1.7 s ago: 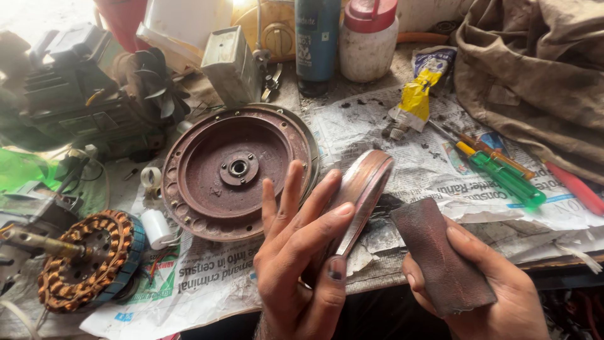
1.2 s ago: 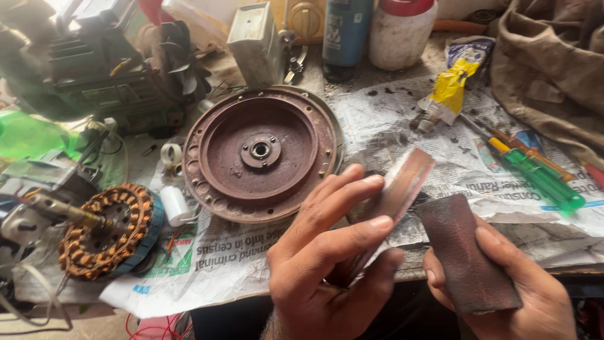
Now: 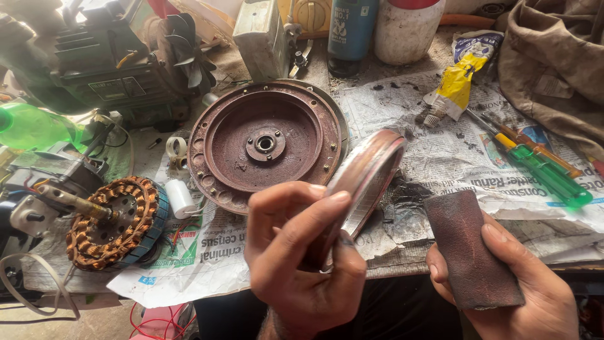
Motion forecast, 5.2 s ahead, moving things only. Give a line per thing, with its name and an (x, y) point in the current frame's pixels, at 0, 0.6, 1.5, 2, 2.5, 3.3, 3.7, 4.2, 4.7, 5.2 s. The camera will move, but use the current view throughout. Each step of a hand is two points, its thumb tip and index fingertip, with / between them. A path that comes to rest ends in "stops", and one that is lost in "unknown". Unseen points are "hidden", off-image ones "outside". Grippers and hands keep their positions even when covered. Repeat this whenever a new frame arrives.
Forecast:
reddish metal rotor ring: (361, 194) (360, 190) (371, 199) (376, 202) (388, 205) (398, 188) (399, 190) (387, 180) stops
dark brown sandpaper piece: (473, 249) (473, 249) hidden hidden hidden hidden hidden (451, 218) (455, 221) (413, 208)
left hand: (338, 240)/(337, 197) (355, 219)/(331, 211) (377, 239)/(351, 226) (378, 244)/(357, 235) (392, 249)/(373, 236) (395, 237)/(392, 190) (396, 237)/(393, 194) (381, 224)/(378, 180) (374, 218)/(371, 174) (378, 222)/(373, 181)
right hand: (497, 231)/(445, 219) (498, 232)/(444, 221) (386, 246)/(388, 229) (381, 254)/(380, 233) (389, 256)/(395, 243) (393, 230)/(396, 218) (393, 225)/(393, 213) (468, 193)/(431, 194) (480, 189)/(423, 195) (391, 230)/(395, 199)

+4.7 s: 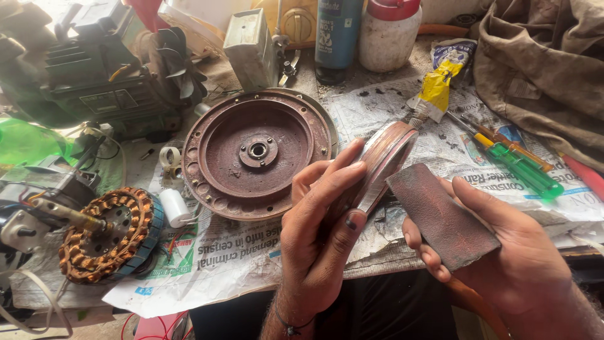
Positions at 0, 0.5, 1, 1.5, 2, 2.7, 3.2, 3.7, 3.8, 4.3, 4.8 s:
reddish metal rotor ring: (376, 175) (375, 176) (377, 176) (353, 180) (386, 183) (436, 172) (440, 168) (419, 177) (417, 178) (433, 169) (447, 152)
dark brown sandpaper piece: (442, 216) (402, 205) (420, 203) (438, 200) (408, 261) (429, 202) (425, 202) (409, 210) hidden hidden hidden
left hand: (366, 215)/(361, 174) (369, 218)/(363, 180) (375, 212)/(368, 175) (344, 201)/(326, 174) (374, 212)/(354, 188) (434, 208)/(428, 169) (426, 190)/(421, 163) (401, 200)/(397, 174) (401, 208)/(398, 183) (429, 197)/(421, 171) (452, 175)/(440, 156)
right hand: (462, 184)/(411, 193) (383, 228)/(385, 198) (377, 252)/(376, 242) (440, 223)/(428, 188) (432, 291)/(406, 251) (419, 233)/(429, 227) (423, 229)/(421, 224) (403, 235)/(401, 221) (396, 240)/(398, 230) (392, 242)/(394, 233) (400, 222)/(400, 214)

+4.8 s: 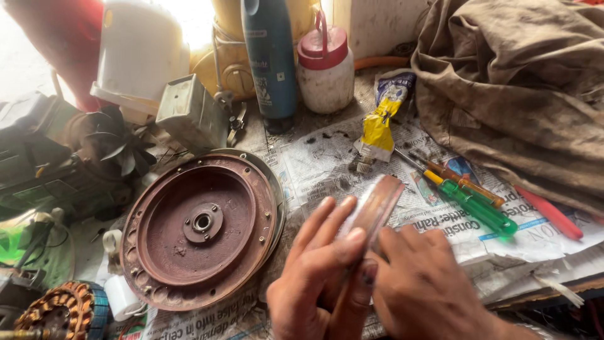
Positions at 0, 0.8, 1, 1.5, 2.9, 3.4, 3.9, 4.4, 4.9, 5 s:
reddish metal rotor ring: (363, 234) (363, 238) (360, 232) (368, 228) (353, 233) (345, 243) (341, 257) (328, 253) stops
left hand: (371, 261)/(357, 239) (365, 261)/(353, 238) (368, 252)/(355, 229) (366, 249)/(356, 231) (365, 254)/(355, 240) (359, 249)/(325, 233) (343, 268)/(337, 214) (331, 276)/(332, 231) (334, 279)/(328, 231) (333, 283)/(329, 234)
right hand: (357, 282)/(358, 270) (361, 294)/(355, 269) (356, 292)/(354, 275) (353, 293)/(354, 277) (371, 291)/(365, 267) (363, 308)/(360, 291) (356, 299)/(352, 281) (349, 296)/(357, 288) (368, 303)/(372, 289) (368, 310)/(368, 293)

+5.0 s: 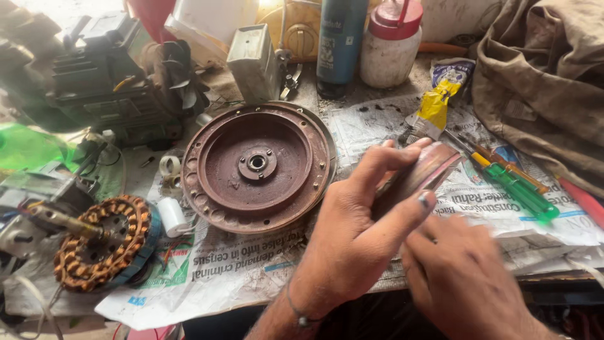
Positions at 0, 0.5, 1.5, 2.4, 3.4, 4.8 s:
reddish metal rotor ring: (417, 182) (422, 183) (427, 187) (420, 188) (375, 206) (374, 205)
dark brown sandpaper piece: hidden hidden hidden hidden (415, 252) (464, 216)
left hand: (424, 201)/(417, 165) (437, 205)/(428, 165) (443, 208)/(429, 166) (433, 211)/(419, 172) (364, 242)/(356, 187) (364, 236)/(348, 185)
right hand: (403, 265)/(404, 250) (412, 261)/(411, 247) (398, 267)/(389, 248) (395, 264)/(394, 250) (411, 267)/(416, 238) (505, 172)/(520, 150)

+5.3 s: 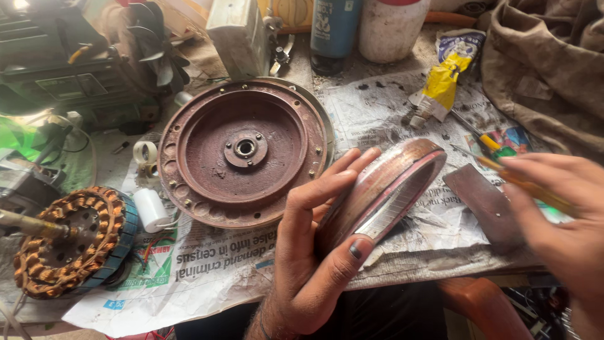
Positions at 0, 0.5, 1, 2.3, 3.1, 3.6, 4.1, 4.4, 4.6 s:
orange-handled screwdriver: (530, 189) (458, 173) (493, 188) (483, 294) (439, 292) (455, 287) (456, 291) (459, 282) (454, 285)
left hand: (368, 233)/(349, 171) (371, 235)/(348, 171) (370, 235)/(350, 172) (371, 251)/(351, 193) (369, 251)/(352, 191) (369, 256)/(352, 202) (380, 254)/(361, 201) (387, 249)/(366, 193) (380, 247)/(364, 191)
right hand: (508, 182)/(510, 164) (473, 195)/(467, 176) (519, 193)/(494, 172) (434, 271)/(440, 254) (387, 259)/(400, 244) (394, 259)/(408, 244) (395, 259)/(406, 250) stops

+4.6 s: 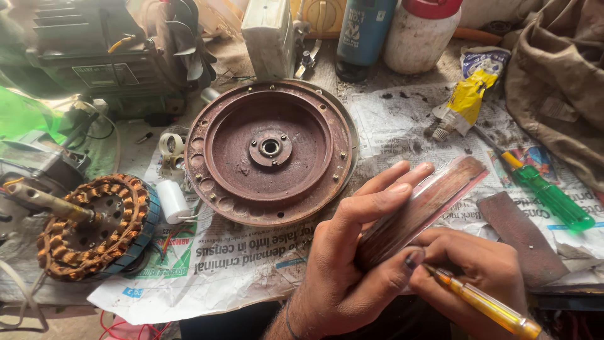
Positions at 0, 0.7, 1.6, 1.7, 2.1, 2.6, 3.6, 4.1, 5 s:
reddish metal rotor ring: (422, 212) (415, 206) (412, 203) (417, 208) (418, 211) (429, 212) (438, 218) stops
orange-handled screwdriver: (477, 298) (485, 293) (470, 300) (473, 302) (476, 299) (475, 302) (477, 305) (478, 304) (495, 294)
left hand: (415, 254)/(403, 198) (404, 242)/(393, 185) (403, 247)/(389, 191) (409, 252)/(395, 195) (410, 255)/(399, 199) (421, 259)/(412, 197) (428, 266)/(420, 203) stops
right hand: (410, 268)/(424, 263) (414, 261)/(423, 256) (413, 271)/(418, 254) (413, 274)/(419, 258) (410, 271)/(419, 256) (408, 274)/(420, 259) (413, 269)/(420, 251) (415, 272)/(421, 252) (420, 264)/(423, 247)

